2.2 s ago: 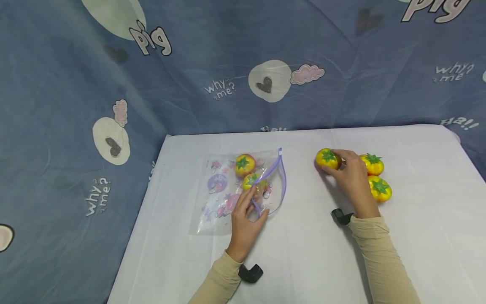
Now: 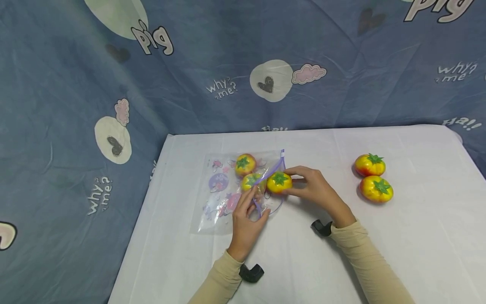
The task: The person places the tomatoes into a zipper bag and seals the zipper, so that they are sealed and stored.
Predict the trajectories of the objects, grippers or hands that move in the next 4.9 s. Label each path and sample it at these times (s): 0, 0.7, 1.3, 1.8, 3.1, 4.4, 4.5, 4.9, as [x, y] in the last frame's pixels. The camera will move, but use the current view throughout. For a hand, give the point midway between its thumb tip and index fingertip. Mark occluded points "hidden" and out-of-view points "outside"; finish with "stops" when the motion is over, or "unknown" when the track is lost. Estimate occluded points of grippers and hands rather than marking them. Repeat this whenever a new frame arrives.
yellow-red tomato: [279, 182] [274, 186] [268, 186] [262, 184] [259, 182] stops
right hand: [276, 183] [273, 185] [264, 186] [259, 186] [255, 185] [316, 187] [323, 187] [351, 183]

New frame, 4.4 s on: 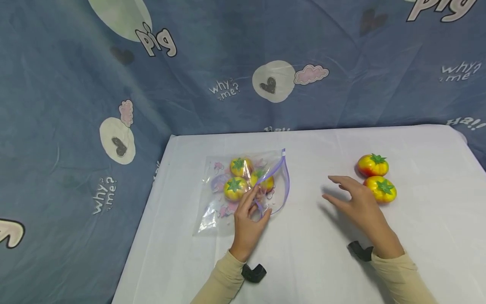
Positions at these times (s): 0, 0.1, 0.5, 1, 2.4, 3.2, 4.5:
yellow-red tomato: [380, 189] [380, 189] [380, 189] [380, 189] [364, 188] [330, 188] [285, 185]
right hand: [319, 187] [326, 187] [354, 183] [375, 184] [359, 189] [323, 189] [279, 185]

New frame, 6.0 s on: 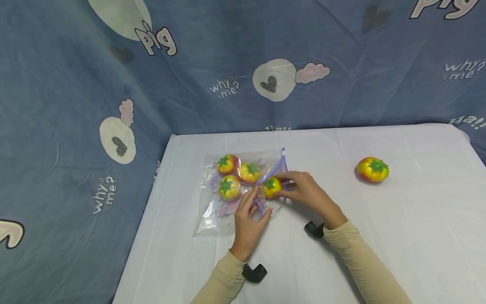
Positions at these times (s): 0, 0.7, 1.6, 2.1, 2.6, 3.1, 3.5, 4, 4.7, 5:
yellow-red tomato: [271, 187] [261, 186] [253, 189] stops
right hand: [267, 187] [259, 188] [254, 193] [267, 187] [291, 182] [317, 176] [343, 171] [366, 165] [370, 170] [368, 170]

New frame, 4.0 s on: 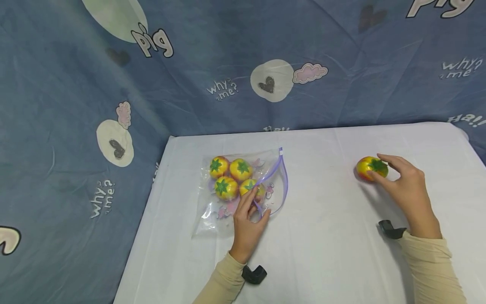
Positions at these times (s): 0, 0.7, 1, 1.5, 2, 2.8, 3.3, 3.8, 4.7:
yellow-red tomato: [371, 169] [372, 169] [369, 169] [353, 171] [331, 177] [293, 181] [278, 187] [273, 188] [269, 180]
right hand: [365, 165] [369, 169] [367, 170] [351, 173] [329, 178] [290, 183] [274, 187] [267, 186] [269, 181]

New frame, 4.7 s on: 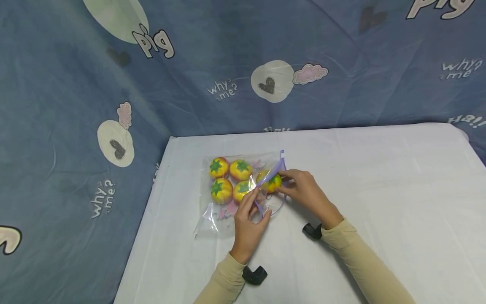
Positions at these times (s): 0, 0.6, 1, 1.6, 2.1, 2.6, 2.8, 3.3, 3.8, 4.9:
left hand: [258, 198] [258, 198] [258, 198] [258, 198] [259, 198] [260, 202] [260, 202] [256, 197] [249, 186] [267, 146]
right hand: [269, 181] [263, 180] [263, 179] [263, 179] [263, 180] [267, 181] [271, 184] [279, 194] [289, 212] [277, 232]

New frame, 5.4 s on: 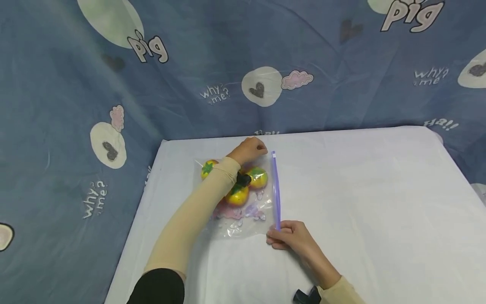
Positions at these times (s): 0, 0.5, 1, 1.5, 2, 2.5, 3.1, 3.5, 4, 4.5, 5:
clear zipper bag with purple seal: [236, 196] [235, 198] [236, 197] [246, 199] [277, 203] stops
yellow-red tomato: [238, 173] [238, 175] [237, 176] [237, 178] [256, 196] [260, 199] stops
yellow-red tomato: [236, 194] [236, 194] [236, 194] [244, 198] [282, 195] stops
yellow-red tomato: [210, 170] [210, 170] [210, 170] [210, 175] [244, 221] [256, 227] stops
yellow-red tomato: hidden hidden hidden [224, 203] [276, 220] [286, 216] [278, 212] stops
left hand: [259, 152] [262, 158] [262, 157] [255, 148] [232, 158] [225, 165] [226, 157] stops
right hand: [262, 231] [256, 234] [258, 235] [277, 230] [311, 170] [306, 157] [306, 162] stops

